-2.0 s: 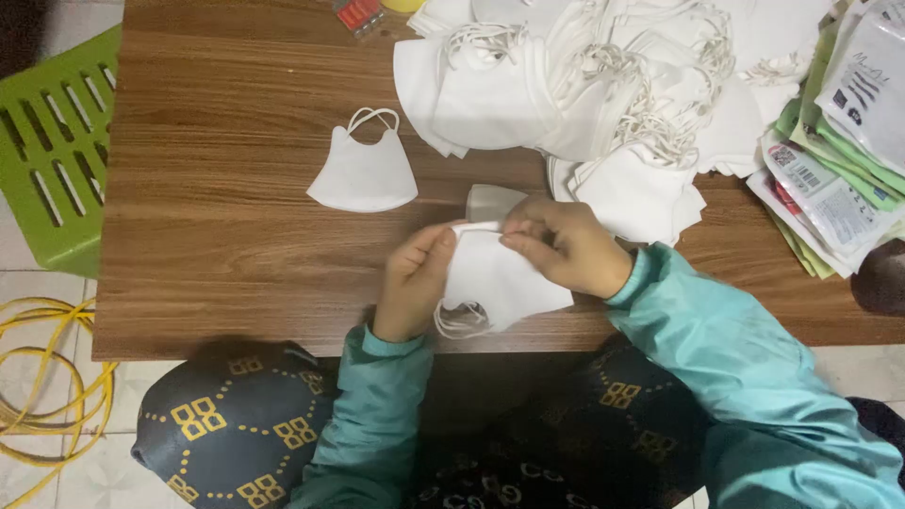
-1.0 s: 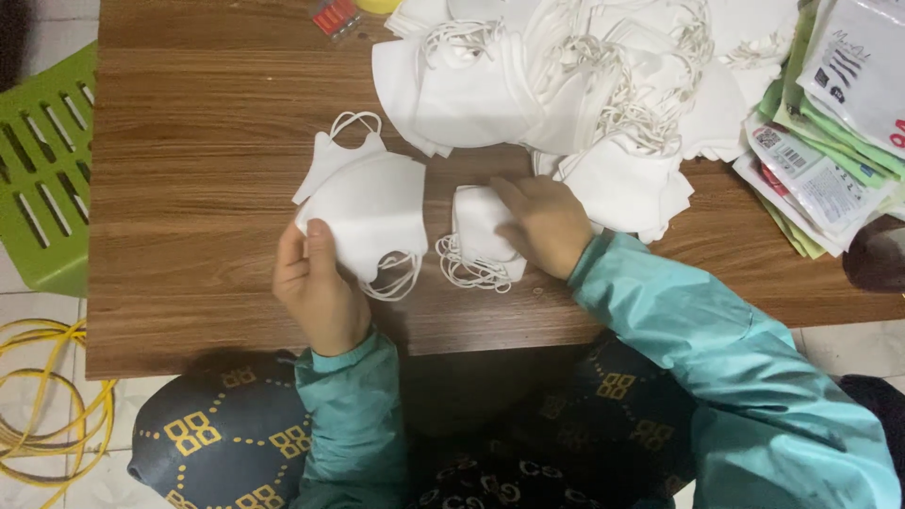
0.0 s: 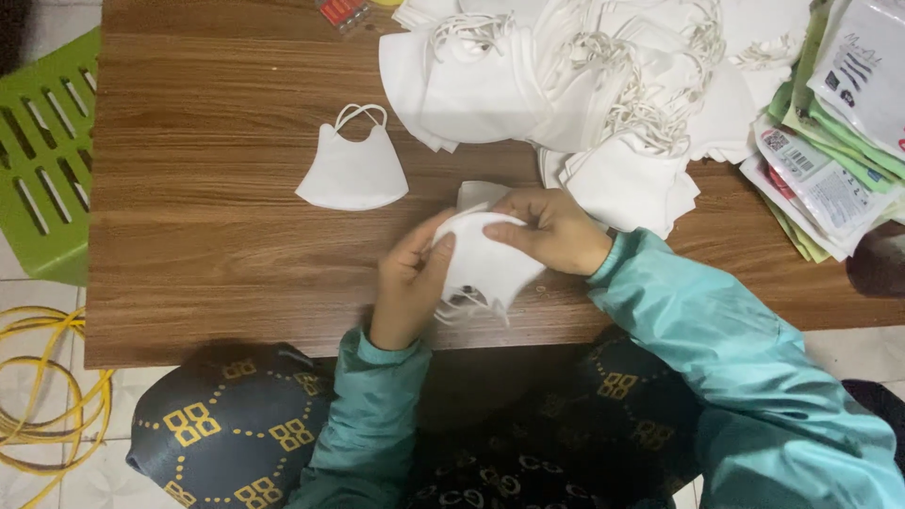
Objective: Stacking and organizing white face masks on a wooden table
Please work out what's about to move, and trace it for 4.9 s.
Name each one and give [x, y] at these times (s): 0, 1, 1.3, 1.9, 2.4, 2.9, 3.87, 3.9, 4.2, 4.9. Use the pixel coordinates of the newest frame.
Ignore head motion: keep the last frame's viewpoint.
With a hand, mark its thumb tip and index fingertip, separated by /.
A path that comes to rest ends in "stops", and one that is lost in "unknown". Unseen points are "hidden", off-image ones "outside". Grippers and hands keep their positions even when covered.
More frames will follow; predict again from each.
stack of white face masks: [484, 259] [391, 215] [381, 213] [462, 253] [486, 257] [408, 217] [461, 251] [464, 251] [479, 259] [476, 255]
left hand: [454, 235]/[453, 212] [339, 214]/[334, 191] [347, 223]/[334, 197] [416, 229]/[425, 207] [457, 247]/[454, 214] [359, 232]/[352, 203] [420, 230]/[422, 207] [424, 230]/[426, 205] [438, 230]/[447, 208] [445, 248]/[458, 227]
right hand: [486, 231]/[486, 224] [513, 216]/[504, 198] [523, 204]/[522, 197] [497, 220]/[494, 212] [495, 218]/[493, 212] [496, 221]/[503, 186] [495, 224]/[493, 214] [493, 225]/[491, 215] [493, 226]/[491, 215] [482, 239]/[486, 217]

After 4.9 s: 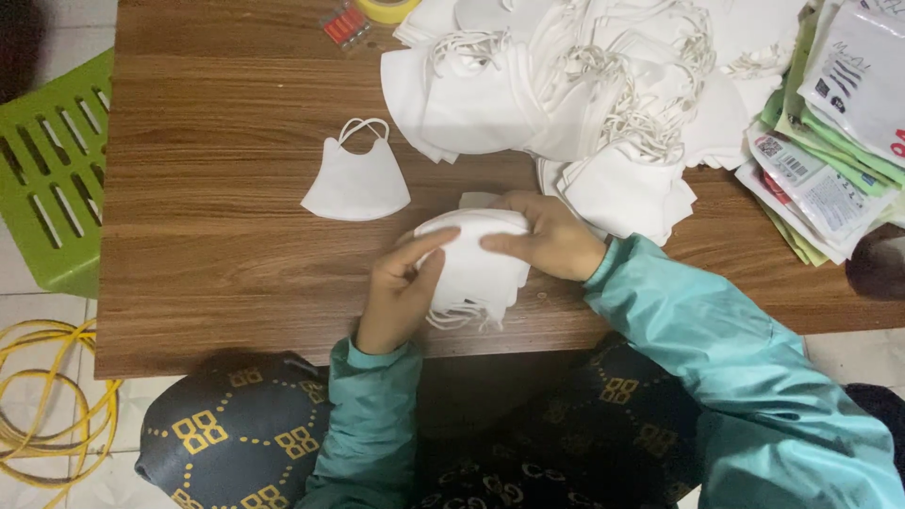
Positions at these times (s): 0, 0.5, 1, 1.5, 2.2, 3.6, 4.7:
stack of white face masks: [474, 260] [391, 214] [386, 217] [419, 233] [475, 267] [469, 259] [401, 222]
left hand: [443, 254]/[455, 233] [366, 235]/[367, 212] [371, 238]/[372, 215] [402, 239]/[407, 221] [445, 241]/[459, 236] [432, 233]/[448, 233] [354, 228]/[349, 205]
right hand: [480, 245]/[483, 224] [492, 246]/[497, 193] [499, 213]/[502, 193] [519, 233]/[513, 210] [484, 245]/[480, 219] [517, 243]/[507, 216] [497, 246]/[493, 193]

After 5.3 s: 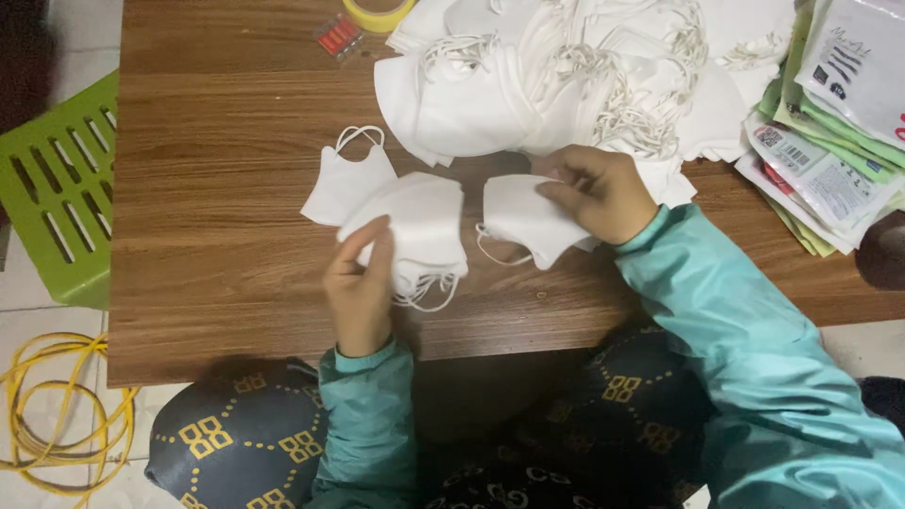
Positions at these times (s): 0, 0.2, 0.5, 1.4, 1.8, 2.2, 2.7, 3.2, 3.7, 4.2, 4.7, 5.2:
stack of white face masks: [414, 226] [436, 248] [483, 272] [479, 268] [480, 265] [482, 266] [500, 251] [498, 270] [479, 263] [245, 257] [254, 289] [378, 246]
single white face mask: [346, 184] [346, 184] [346, 184] [346, 184] [346, 184] [346, 184] [346, 184] [346, 184] [346, 184] [346, 184] [351, 174] [509, 212]
single white face mask: [534, 216] [525, 254] [499, 275] hidden hidden hidden hidden hidden hidden hidden hidden hidden
left hand: [392, 233]/[382, 218] [419, 238]/[425, 230] [448, 250]/[455, 241] [451, 247]/[456, 241] [448, 245]/[456, 242] [437, 235]/[458, 238] [444, 243]/[449, 240] [443, 244]/[451, 244] [432, 251]/[438, 252] [275, 284]/[262, 250] [247, 262]/[244, 255] [346, 261]/[341, 230]
right hand: [540, 189]/[538, 167] [523, 221]/[521, 207] [498, 234]/[499, 224] [486, 237]/[490, 231] [489, 232]/[492, 225] [489, 225]/[493, 223] [540, 197]/[537, 185] [499, 228]/[492, 224] [498, 220]/[495, 218] [395, 208]/[396, 198] [381, 198]/[389, 176] [537, 180]/[524, 173]

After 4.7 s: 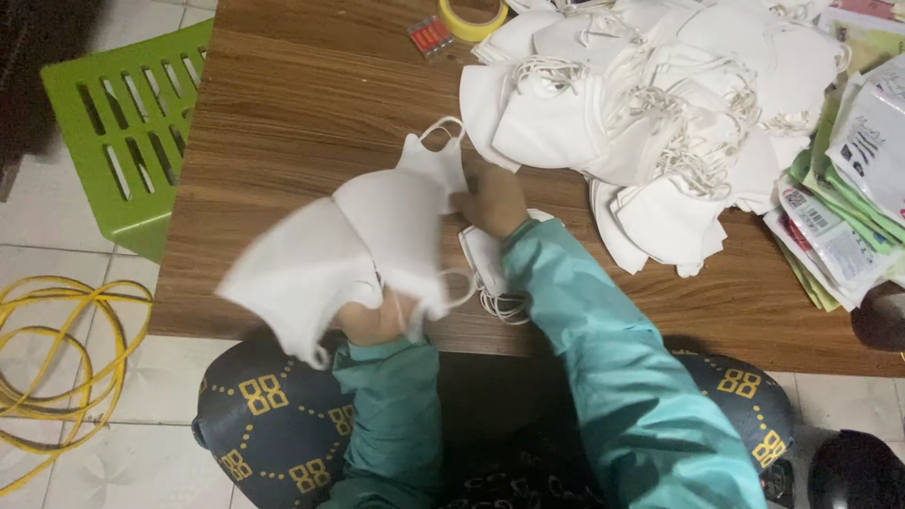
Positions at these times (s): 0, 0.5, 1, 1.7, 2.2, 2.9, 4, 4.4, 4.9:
stack of white face masks: [351, 254] [491, 230] [573, 289] [348, 242] [463, 234] [527, 244] [513, 250] [510, 248] [519, 248]
small stack of white face masks: [492, 257] [492, 257] [492, 257] [492, 257] [542, 265] [665, 181] [629, 227] [705, 197] [705, 197]
single white face mask: [433, 167] [622, 217] [591, 289] hidden hidden hidden hidden hidden hidden
left hand: [351, 227]/[347, 221] [462, 238]/[456, 211] [551, 254]/[565, 238] [324, 260]/[385, 201] [436, 208]/[443, 195] [486, 216]/[486, 206] [477, 228]/[478, 208] [478, 230]/[480, 210] [485, 225]/[486, 208]
right hand: [450, 194]/[458, 176] [637, 195]/[623, 188] [568, 272]/[571, 252] [548, 248]/[548, 214] [530, 280]/[532, 237] [634, 196]/[646, 157] [593, 216]/[601, 205] [606, 215]/[602, 191] [592, 219]/[593, 199]

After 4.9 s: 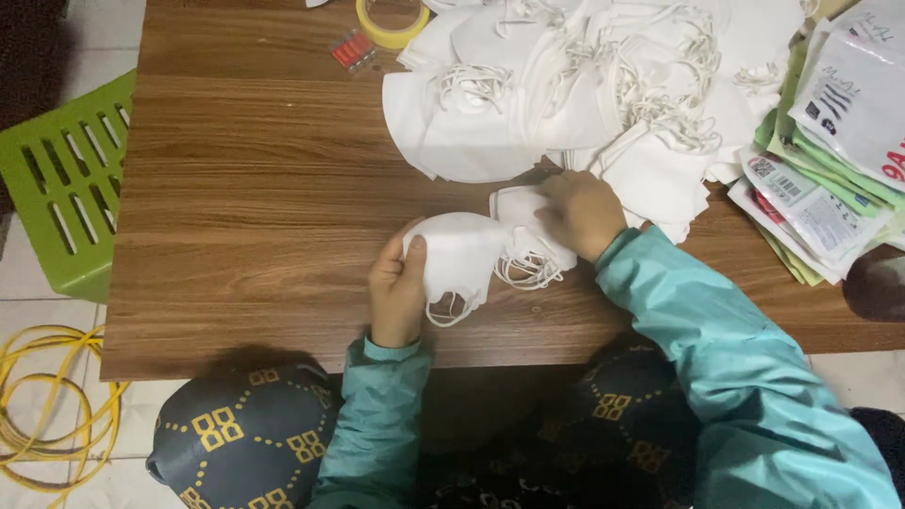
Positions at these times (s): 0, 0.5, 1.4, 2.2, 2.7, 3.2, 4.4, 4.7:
stack of white face masks: [455, 256] [448, 253] [446, 250] [441, 252] [489, 275] [448, 250] [484, 270] [487, 272]
left hand: [415, 237]/[418, 219] [421, 236]/[426, 216] [397, 234]/[402, 217] [411, 239]/[411, 219] [451, 248]/[457, 227] [408, 238]/[405, 216] [441, 248]/[443, 225] [447, 252]/[447, 229]
right hand: [541, 213]/[541, 192] [517, 225]/[519, 215] [529, 223]/[539, 187] [536, 217]/[536, 208] [494, 247]/[496, 237] [533, 216]/[540, 182] [497, 240]/[498, 230] [496, 233]/[496, 228]

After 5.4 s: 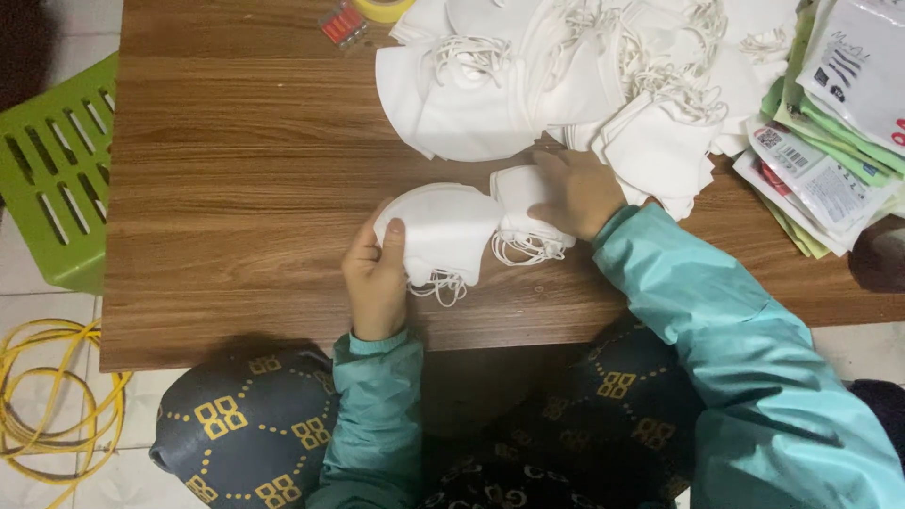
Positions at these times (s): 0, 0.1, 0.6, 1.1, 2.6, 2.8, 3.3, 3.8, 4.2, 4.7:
stack of white face masks: [441, 232] [444, 233] [427, 228] [476, 250] [435, 223] [419, 221] [423, 223] [480, 257] [462, 249] [465, 253]
left hand: [396, 221]/[388, 201] [401, 223]/[393, 203] [394, 223]/[383, 202] [434, 231]/[432, 204] [398, 226]/[398, 210] [388, 229]/[391, 211] [406, 224]/[406, 212] [449, 238]/[454, 227] [422, 230]/[427, 226] [425, 228]/[431, 225]
right hand: [527, 213]/[536, 160] [529, 214]/[535, 159] [541, 172]/[546, 161] [495, 215]/[495, 208] [536, 186]/[532, 164] [560, 168]/[556, 151] [582, 138]/[583, 129] [501, 226]/[499, 218] [521, 205]/[527, 174] [525, 224]/[536, 168]

